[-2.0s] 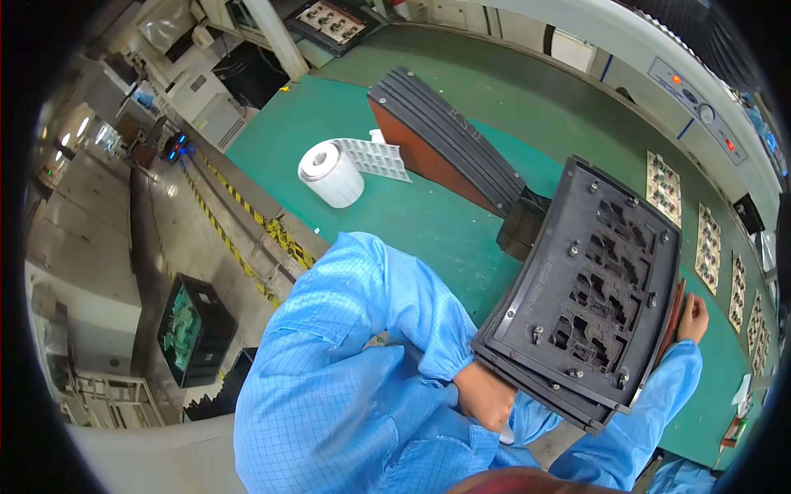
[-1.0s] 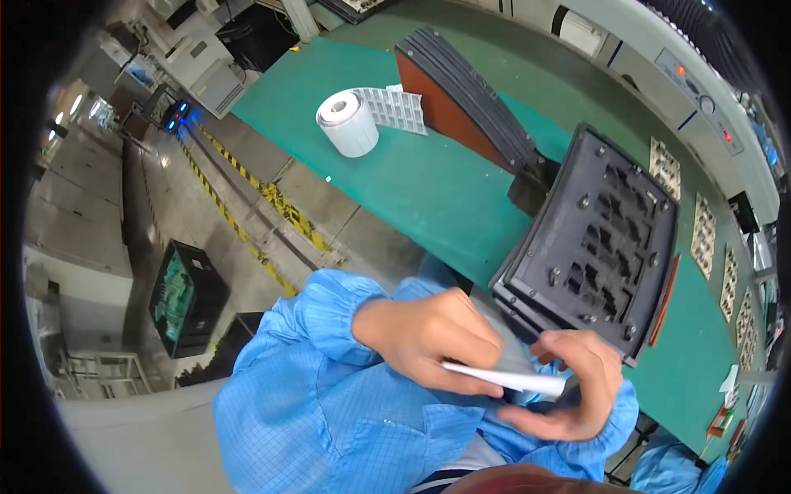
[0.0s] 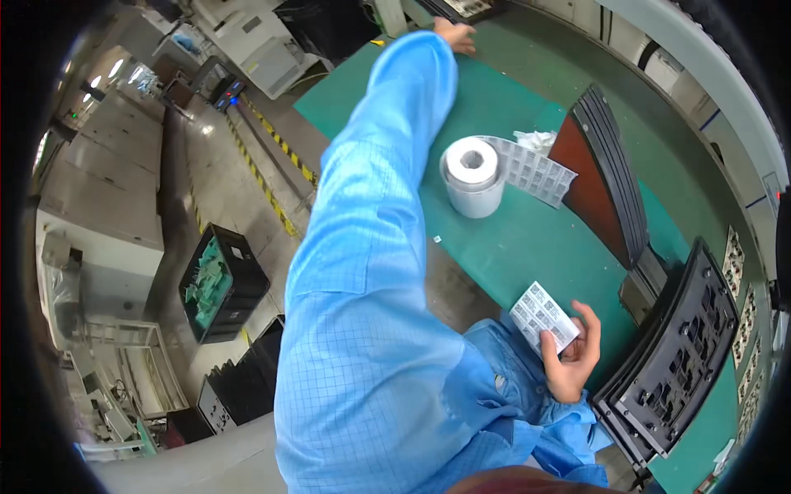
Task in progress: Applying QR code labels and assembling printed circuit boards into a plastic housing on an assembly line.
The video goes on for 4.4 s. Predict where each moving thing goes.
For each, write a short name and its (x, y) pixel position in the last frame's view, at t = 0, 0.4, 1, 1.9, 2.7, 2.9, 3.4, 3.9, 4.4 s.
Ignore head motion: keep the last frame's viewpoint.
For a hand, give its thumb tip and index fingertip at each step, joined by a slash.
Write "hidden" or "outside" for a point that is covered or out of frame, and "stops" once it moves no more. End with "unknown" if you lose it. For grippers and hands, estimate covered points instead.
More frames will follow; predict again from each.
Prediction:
white QR label sheet: (544, 319) (532, 322) (518, 316) (633, 472) (658, 440) (650, 448) (654, 452) (632, 458) (597, 479)
black tray with circuit boards: (465, 7) (448, 10) (535, 32) (666, 352) (669, 373) stops
brown retaining strip: hidden hidden hidden (678, 349) (690, 376) stops
small QR code label: hidden hidden hidden hidden (669, 439) (685, 438) (708, 416) hidden hidden
small QR code label: hidden hidden hidden hidden hidden hidden (661, 430) (715, 410) hidden
small QR code label: hidden hidden hidden hidden hidden hidden hidden (700, 391) (687, 368)
small QR code label: hidden hidden hidden hidden hidden hidden hidden (649, 435) (666, 398)
left hand: (475, 31)/(455, 23) (449, 17)/(446, 20) outside/(499, 8) (592, 375)/(579, 348) (654, 425)/(649, 412) (644, 436)/(640, 419) (637, 459)/(639, 424) (622, 451)/(625, 427) (574, 485)/(576, 465)
right hand: (542, 334)/(571, 300) (526, 342)/(555, 312) (513, 333)/(532, 310) (615, 490)/(651, 468) (669, 452)/(676, 436) (668, 460)/(689, 433) (628, 478)/(709, 433) (649, 455)/(714, 414) (678, 413)/(719, 364)

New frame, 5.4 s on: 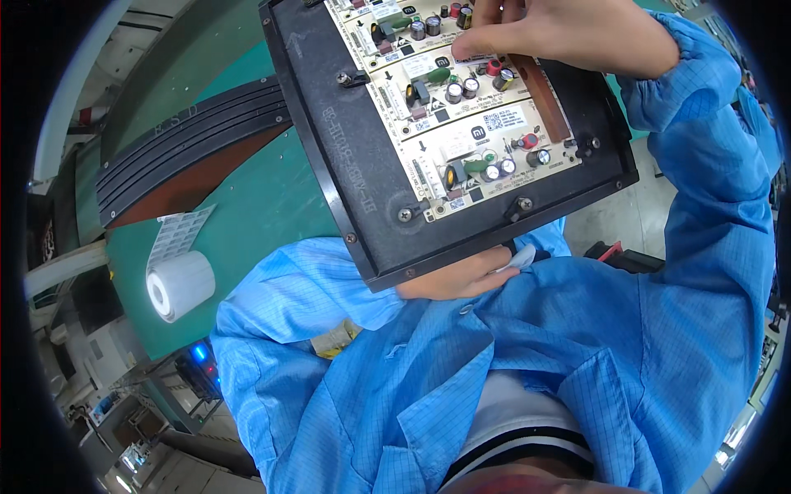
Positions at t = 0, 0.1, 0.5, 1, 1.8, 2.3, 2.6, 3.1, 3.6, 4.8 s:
brown retaining strip: (539, 89) (539, 89) (539, 89) (539, 89) (539, 89) (539, 89) (539, 89) (539, 89) (512, 51) hidden
right hand: (456, 41)/outside (452, 43)/outside (434, 21)/outside outside outside outside outside outside outside outside

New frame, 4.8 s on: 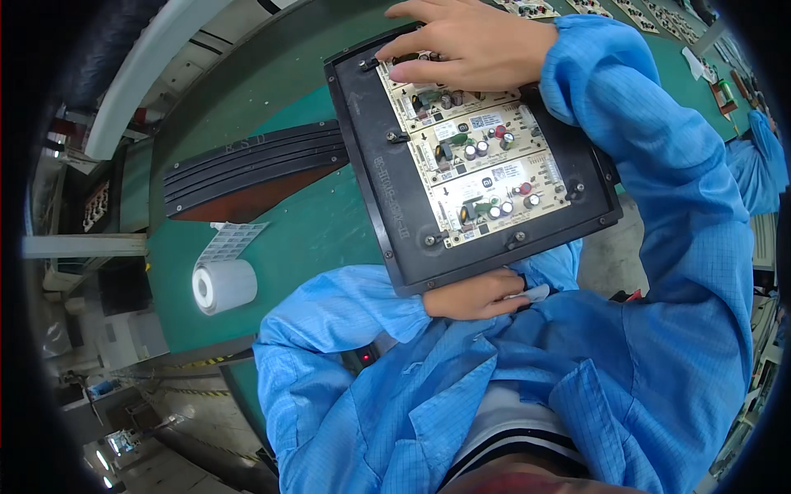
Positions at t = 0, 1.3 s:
white QR label sheet: (535, 294) (473, 284)
left hand: (526, 308)/(509, 300) (444, 295)/(416, 292)
right hand: (406, 76)/(397, 52) (392, 151)/(370, 110)

